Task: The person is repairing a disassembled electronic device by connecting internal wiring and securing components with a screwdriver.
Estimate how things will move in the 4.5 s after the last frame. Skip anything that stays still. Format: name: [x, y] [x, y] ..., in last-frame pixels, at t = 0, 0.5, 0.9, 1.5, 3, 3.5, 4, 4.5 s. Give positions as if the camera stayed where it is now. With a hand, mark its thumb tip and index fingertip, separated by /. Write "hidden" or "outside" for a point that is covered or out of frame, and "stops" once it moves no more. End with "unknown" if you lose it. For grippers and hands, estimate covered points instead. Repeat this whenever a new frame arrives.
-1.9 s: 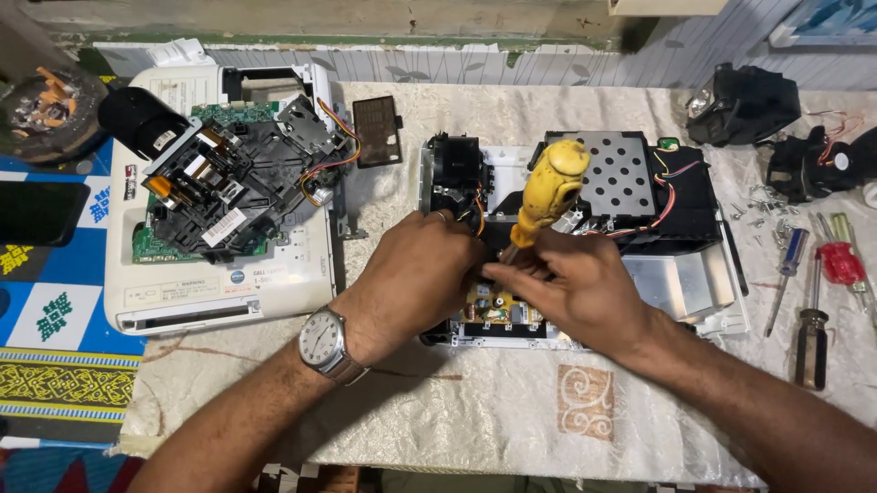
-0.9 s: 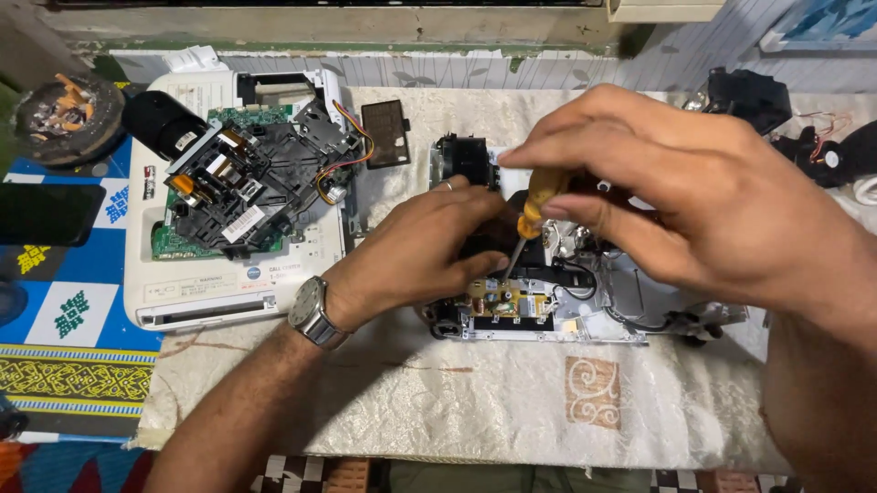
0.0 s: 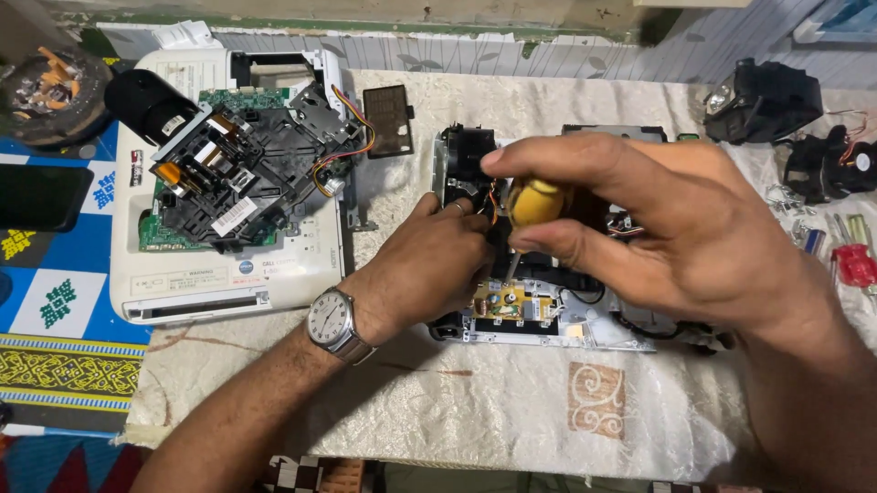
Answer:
yellow-handled screwdriver: [532, 212] [562, 226] [579, 222] [550, 221] [556, 230] [568, 204] [583, 214] [571, 240]
right hand: [524, 252]/[503, 160] [544, 228]/[528, 176] [553, 241]/[551, 162] [513, 233]/[596, 173] [547, 253]/[604, 189] [532, 221]/[595, 155] [543, 226]/[610, 184] [587, 266]/[564, 238]

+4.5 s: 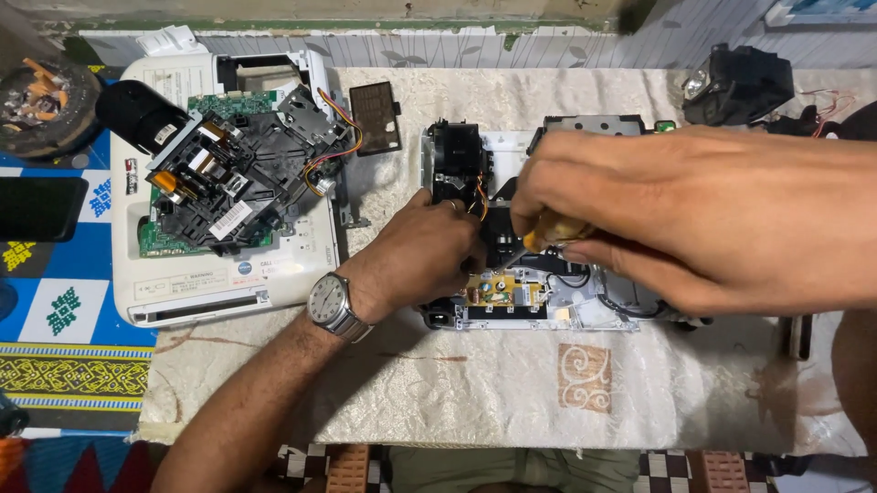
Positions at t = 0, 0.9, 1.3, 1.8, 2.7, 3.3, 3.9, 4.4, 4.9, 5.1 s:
yellow-handled screwdriver: [545, 230] [538, 215] [569, 206] [839, 207] [815, 289] [761, 308] [754, 320] stops
left hand: [459, 276]/[474, 277] [466, 277]/[473, 280] [475, 286]/[480, 280] [503, 311]/[522, 278] [542, 358]/[558, 297] [558, 403]/[564, 339] [424, 301]/[443, 273] [434, 306]/[443, 281] [429, 329]/[448, 307] [428, 331]/[445, 316]
right hand: [569, 251]/[547, 226] [502, 230]/[584, 180] [519, 222]/[582, 183] outside [785, 312]/[803, 295] [749, 324]/[745, 303] [521, 328]/[507, 295] [509, 317]/[495, 292] [506, 319]/[496, 299] [498, 320]/[491, 300]

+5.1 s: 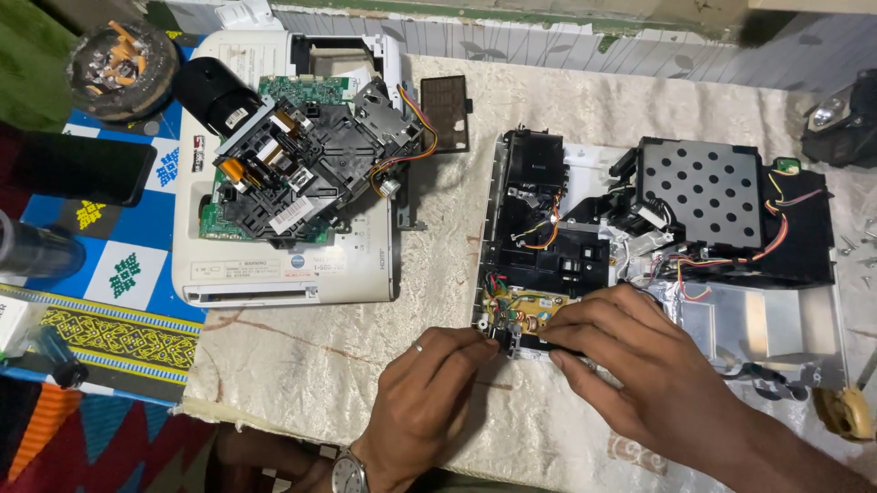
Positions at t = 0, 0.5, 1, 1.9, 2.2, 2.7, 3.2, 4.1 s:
left hand: [471, 362]/[491, 348] [469, 363]/[490, 345] [469, 374]/[492, 345] [457, 323]/[468, 292] [492, 279]/[508, 244] [573, 242]/[509, 223] [574, 237]/[510, 228] [515, 227]/[520, 196]
right hand: [549, 361]/[543, 339] [527, 369]/[515, 336] [528, 364]/[506, 324] [545, 357]/[531, 335] [813, 240]/[838, 214] outside outside outside

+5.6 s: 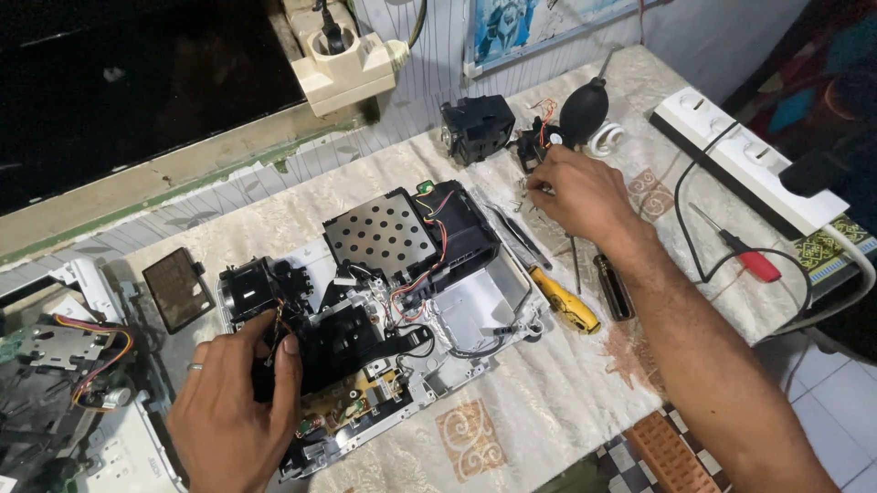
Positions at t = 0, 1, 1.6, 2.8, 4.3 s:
left hand: [285, 338]/[274, 316] [275, 340]/[277, 318] [302, 373]/[302, 341] [221, 350]/[224, 306] [245, 349]/[252, 299]
right hand: [530, 194]/[531, 187] [541, 182]/[537, 183] [551, 172]/[551, 178] [498, 197]/[497, 184] [488, 197]/[490, 194]

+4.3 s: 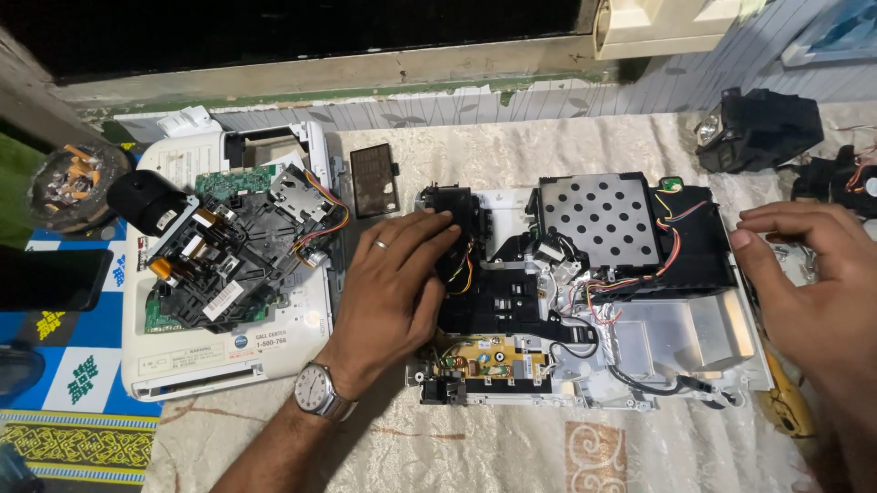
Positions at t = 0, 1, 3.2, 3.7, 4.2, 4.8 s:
left hand: [433, 272]/[458, 229] [429, 279]/[459, 239] [430, 259]/[409, 199] [431, 259]/[408, 193] [489, 300]/[440, 207] [425, 251]/[420, 238]

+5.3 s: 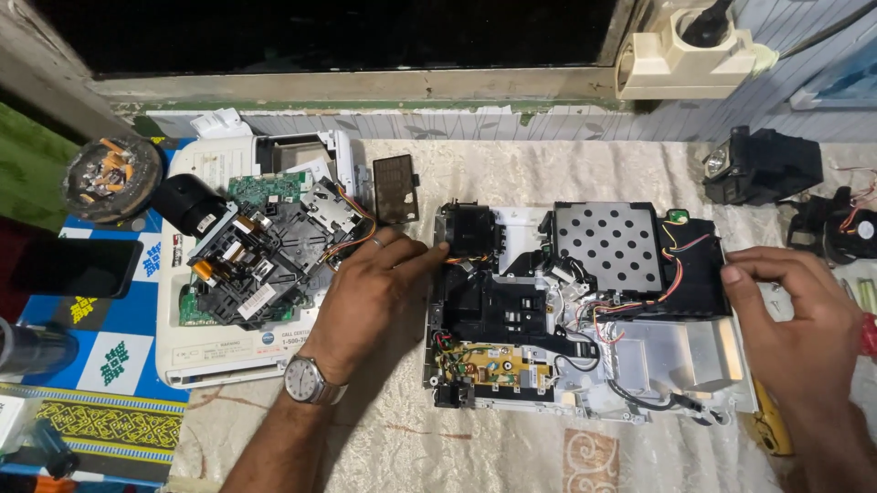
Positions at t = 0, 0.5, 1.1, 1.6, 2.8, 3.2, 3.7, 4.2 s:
left hand: [425, 277]/[444, 245] [431, 284]/[454, 230] [457, 297]/[487, 256] [524, 320]/[615, 328] [595, 330]/[598, 316] [592, 315]/[596, 311] [605, 283]/[627, 283] [623, 260]/[635, 261]
right hand: [731, 266]/[734, 270] [736, 268]/[735, 271] [731, 269]/[733, 272] [732, 272]/[733, 274] [638, 346]/[631, 308] [632, 351]/[631, 310] [634, 354]/[634, 329] [634, 351]/[632, 319]

